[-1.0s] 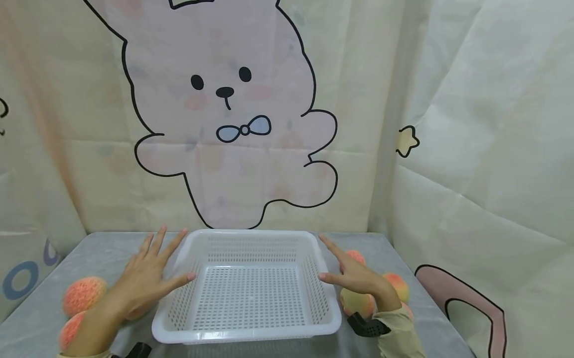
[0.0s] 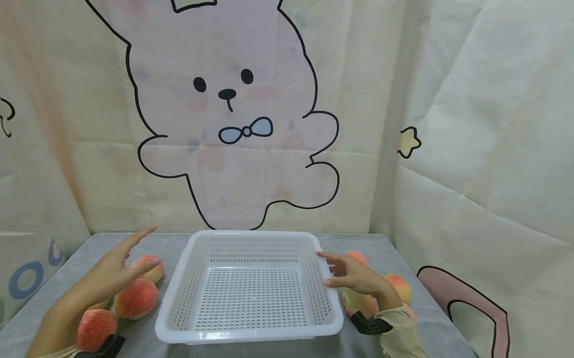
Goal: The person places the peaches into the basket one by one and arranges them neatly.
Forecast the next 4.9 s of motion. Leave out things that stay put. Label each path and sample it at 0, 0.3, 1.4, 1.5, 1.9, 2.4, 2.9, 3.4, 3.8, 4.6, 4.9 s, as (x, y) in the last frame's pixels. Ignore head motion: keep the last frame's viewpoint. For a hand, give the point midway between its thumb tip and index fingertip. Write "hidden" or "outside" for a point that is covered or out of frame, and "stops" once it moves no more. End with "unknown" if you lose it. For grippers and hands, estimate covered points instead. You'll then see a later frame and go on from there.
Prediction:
speckled pink peach: (92, 301) (92, 301) (92, 301) (92, 301) (91, 293) (94, 268) (130, 246) (175, 240) (208, 244) (213, 269) (213, 273)
left hand: (159, 243) (144, 246) unknown

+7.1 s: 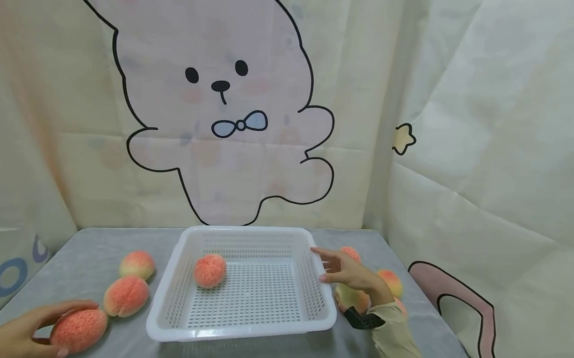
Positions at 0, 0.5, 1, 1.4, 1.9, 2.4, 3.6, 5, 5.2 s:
speckled red peach: (79, 330) (79, 319) (78, 307) (107, 287) (161, 269) (190, 271) (197, 299) (199, 309) (199, 309)

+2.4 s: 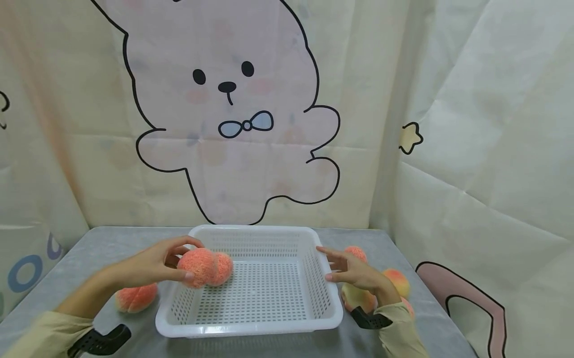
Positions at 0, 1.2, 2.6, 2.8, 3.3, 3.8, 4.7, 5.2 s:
speckled red peach: (197, 268) (205, 296) (207, 307) stops
left hand: (200, 264) (210, 297) (194, 258) (183, 256) (157, 251) (137, 266) (135, 280) (135, 284)

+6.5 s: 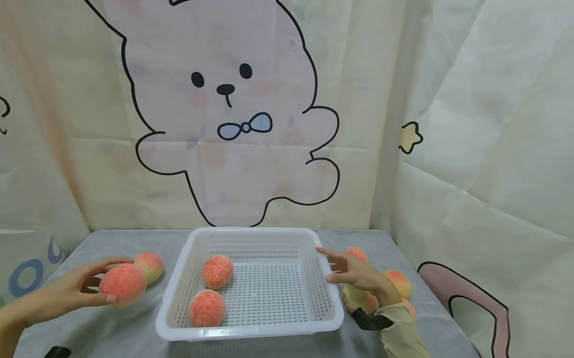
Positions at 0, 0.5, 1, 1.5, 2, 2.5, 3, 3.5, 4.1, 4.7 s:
creased pink peach: (123, 284) (162, 253) (199, 238) (227, 245) (242, 257) (248, 261) stops
left hand: (126, 277) (166, 249) (204, 237) (235, 245) (247, 258) (251, 262) (253, 267) (253, 268) (252, 252) (236, 235)

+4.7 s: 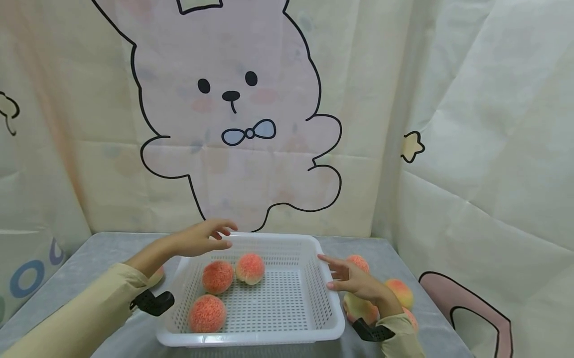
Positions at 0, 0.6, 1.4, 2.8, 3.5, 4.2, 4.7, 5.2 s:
pink and yellow peach: (152, 275) (152, 275) (152, 275) (152, 275) (142, 272) (137, 273) (143, 262) (155, 245)
left hand: (239, 239) (198, 236) (152, 241) (148, 256) (144, 268) (142, 268) (146, 261) (158, 241)

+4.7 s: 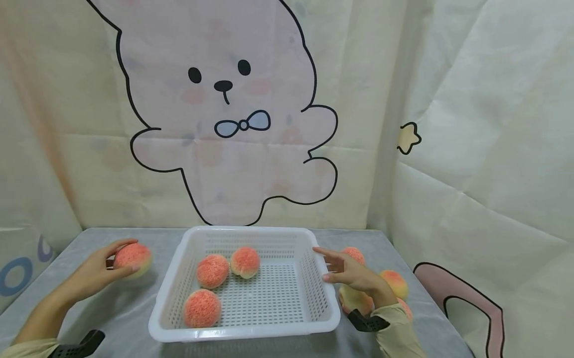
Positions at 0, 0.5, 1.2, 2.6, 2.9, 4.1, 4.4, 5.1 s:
pink and yellow peach: (133, 260) (145, 242) (174, 238) (219, 263) (226, 272) (237, 312) stops
left hand: (138, 257) (150, 237) (182, 234) (230, 263) (237, 273) (246, 311) (244, 298) (191, 233)

